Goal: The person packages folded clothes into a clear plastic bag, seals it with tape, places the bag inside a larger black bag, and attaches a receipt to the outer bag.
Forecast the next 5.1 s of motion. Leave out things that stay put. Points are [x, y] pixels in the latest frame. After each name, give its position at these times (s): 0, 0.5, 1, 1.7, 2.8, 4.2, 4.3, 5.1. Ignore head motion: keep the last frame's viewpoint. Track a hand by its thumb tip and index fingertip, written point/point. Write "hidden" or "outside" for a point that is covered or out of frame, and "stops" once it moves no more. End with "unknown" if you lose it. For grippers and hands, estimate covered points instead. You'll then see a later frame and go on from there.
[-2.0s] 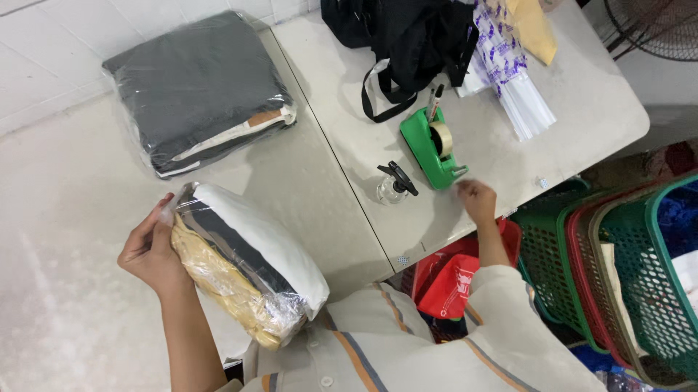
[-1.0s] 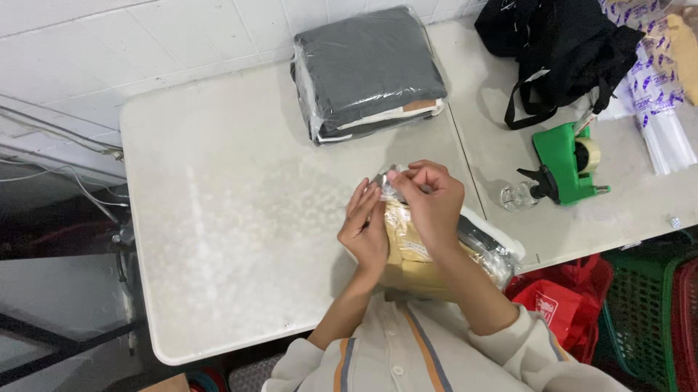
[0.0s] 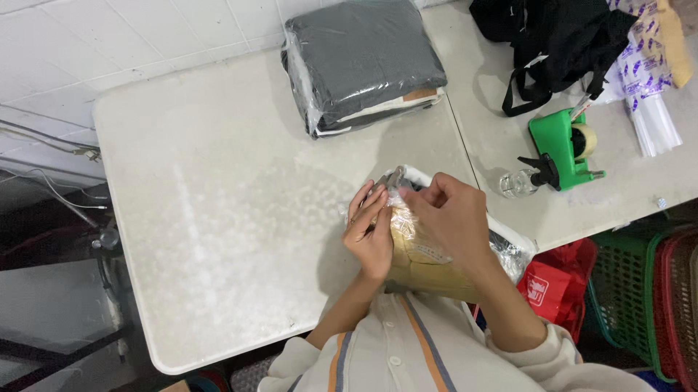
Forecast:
plastic-wrapped clothes bundle with yellow top: [445, 242] [439, 241] [433, 239] [449, 209] [397, 237] [417, 231] [417, 231] [382, 236]
left hand: [393, 204]/[387, 198] [389, 206]/[383, 199] [386, 208]/[404, 206] [351, 228]/[352, 229] [457, 214]/[448, 203] [471, 227]/[464, 219] [471, 227]/[464, 220] [453, 259]/[467, 227]
right hand: [403, 202]/[428, 217] [423, 205]/[427, 218] [425, 218]/[438, 188] [484, 157]/[476, 153] [597, 168]/[594, 169] [607, 191]/[618, 207] [593, 194]/[608, 208] [512, 267]/[522, 270]

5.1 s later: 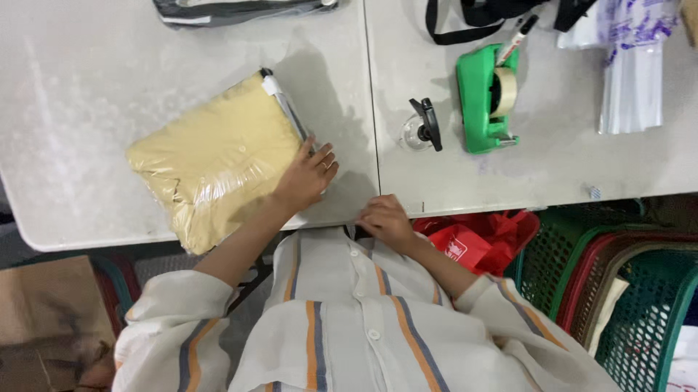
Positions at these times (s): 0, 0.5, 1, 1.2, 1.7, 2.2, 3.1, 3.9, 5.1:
plastic-wrapped clothes bundle with yellow top: [224, 161] [219, 158] [220, 160] [220, 161] [219, 157] [214, 159] [233, 156] [246, 153] [239, 154]
left hand: [318, 203]/[336, 170] [329, 201]/[328, 182] [332, 187]/[332, 189] [330, 186]/[331, 189] [329, 195]/[326, 166] [340, 196]/[326, 174] [278, 88]/[218, 61] [345, 196]/[331, 145] [356, 185]/[354, 176]
right hand: [356, 224]/[365, 230] [331, 184]/[348, 197] [338, 187]/[356, 190] [339, 186]/[355, 193] [345, 160]/[348, 160] [302, 103]/[295, 90] [515, 131]/[516, 132] [494, 160]/[501, 180] [359, 189]/[375, 193]

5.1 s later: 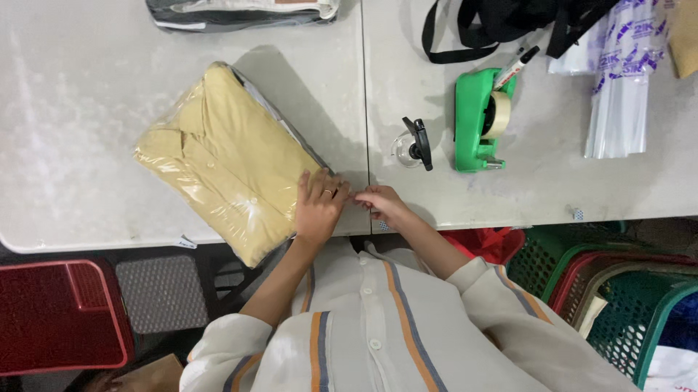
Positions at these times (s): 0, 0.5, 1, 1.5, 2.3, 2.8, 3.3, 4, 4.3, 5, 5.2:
plastic-wrapped clothes bundle with yellow top: [231, 163] [238, 156] [245, 156] [243, 153] [222, 133] [213, 82] [213, 82] hidden hidden hidden hidden
plastic-wrapped clothes bundle with gray top: [242, 13] [242, 13] [242, 13] [242, 13] [242, 13] outside outside [175, 99] [206, 88] [183, 78] [207, 80]
left hand: [349, 198]/[347, 189] [346, 182]/[349, 177] [354, 150]/[352, 155] [346, 132]/[348, 143] [159, 99]/[155, 112] outside outside [91, 121]/[101, 119] [89, 100]/[105, 100] [77, 134]/[105, 119] [105, 137]/[119, 120]
right hand: [352, 200]/[368, 205] [362, 180]/[368, 184] [356, 183]/[354, 191] [323, 189]/[312, 213] [288, 146]/[313, 156] outside outside [266, 81]/[317, 63] [309, 75]/[345, 58] [258, 105]/[266, 78] [264, 151]/[261, 127]

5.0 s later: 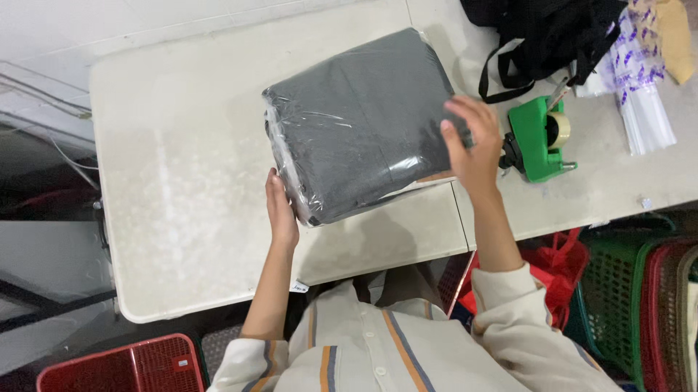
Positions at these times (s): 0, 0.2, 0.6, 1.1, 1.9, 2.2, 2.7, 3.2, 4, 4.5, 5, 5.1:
plastic-wrapped clothes bundle with gray top: [360, 126] [368, 128] [369, 134] [369, 134] [369, 134] [369, 134] [369, 134] [369, 134] [372, 136] [324, 132] [281, 156] [275, 169]
black backpack: [542, 35] [542, 35] [542, 35] [542, 35] [513, 6] outside [254, 15] [262, 40] [287, 49] [268, 47] [273, 70] [259, 78]
left hand: [273, 181]/[272, 175] [286, 183]/[281, 175] [313, 223]/[276, 215] [413, 231]/[384, 209] [384, 108]/[375, 97] outside outside outside outside [275, 57]/[293, 33] [235, 112]/[247, 101] [217, 137]/[225, 124]
right hand: [444, 125]/[446, 108] [435, 163]/[436, 145] [459, 235]/[463, 214] [527, 246]/[538, 222] outside outside [321, 0]/outside outside [405, 61]/[421, 67] [292, 35]/[310, 27] [330, 71]/[318, 67] [304, 92]/[299, 89]

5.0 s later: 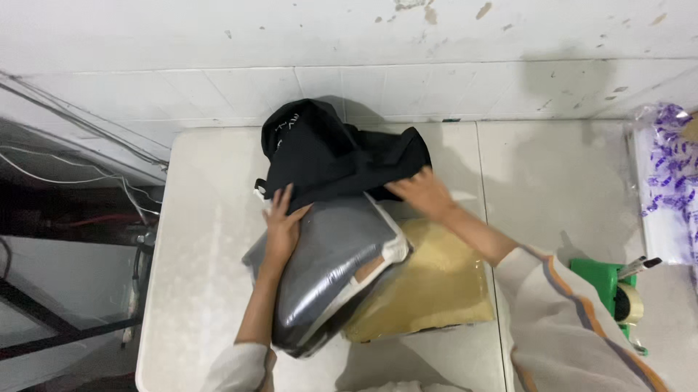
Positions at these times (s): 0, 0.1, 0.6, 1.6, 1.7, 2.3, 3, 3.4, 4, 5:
plastic-wrapped clothes bundle with yellow top: [425, 281] [425, 281] [425, 281] [425, 281] [425, 281] [425, 281] [425, 281] [425, 281] [425, 281] [446, 225]
plastic-wrapped clothes bundle with gray top: [329, 267] [321, 279] [320, 325] [267, 331] [269, 334] [289, 322] stops
black backpack: [333, 155] [316, 162] [254, 229] [178, 237] [180, 238] [220, 208] [235, 219] [198, 204] [216, 215] [239, 209]
left hand: [296, 215]/[309, 207] [273, 237]/[283, 225] [256, 316]/[253, 301] [198, 281]/[199, 271] [205, 291]/[209, 280] [222, 283]/[233, 270] [212, 303]/[220, 297] [257, 258]/[245, 236] [277, 271]/[265, 251] [252, 274]/[248, 260]
right hand: [393, 190]/[383, 186] [364, 206]/[360, 200] [340, 238]/[341, 225] [260, 264]/[243, 260] [247, 270]/[232, 272] [278, 219]/[282, 216] [336, 244]/[333, 241] [277, 230]/[267, 237] [289, 256]/[300, 256] [400, 271]/[389, 241]

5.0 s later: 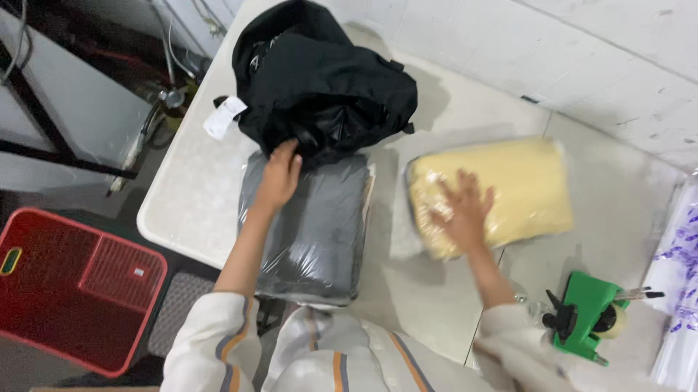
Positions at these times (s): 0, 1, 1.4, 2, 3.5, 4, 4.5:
plastic-wrapped clothes bundle with yellow top: [491, 196] [511, 180] stops
plastic-wrapped clothes bundle with gray top: [306, 229] [306, 229] [306, 229] [306, 229] [306, 229] [330, 218] [336, 237]
black backpack: [322, 87] [326, 99] [332, 112] [347, 111] [383, 87] [366, 107] [366, 107]
left hand: [300, 161]/[300, 146] [259, 145]/[253, 128] [258, 163]/[253, 151] [285, 161]/[282, 156] [389, 142]/[387, 133] [355, 244]/[344, 206] [384, 275]/[381, 251]
right hand: [433, 219]/[438, 186] [382, 163]/[391, 141] [386, 184]/[384, 188] [408, 179]/[410, 175] [423, 148]/[431, 136] [368, 319]/[374, 310] [400, 366]/[418, 345]

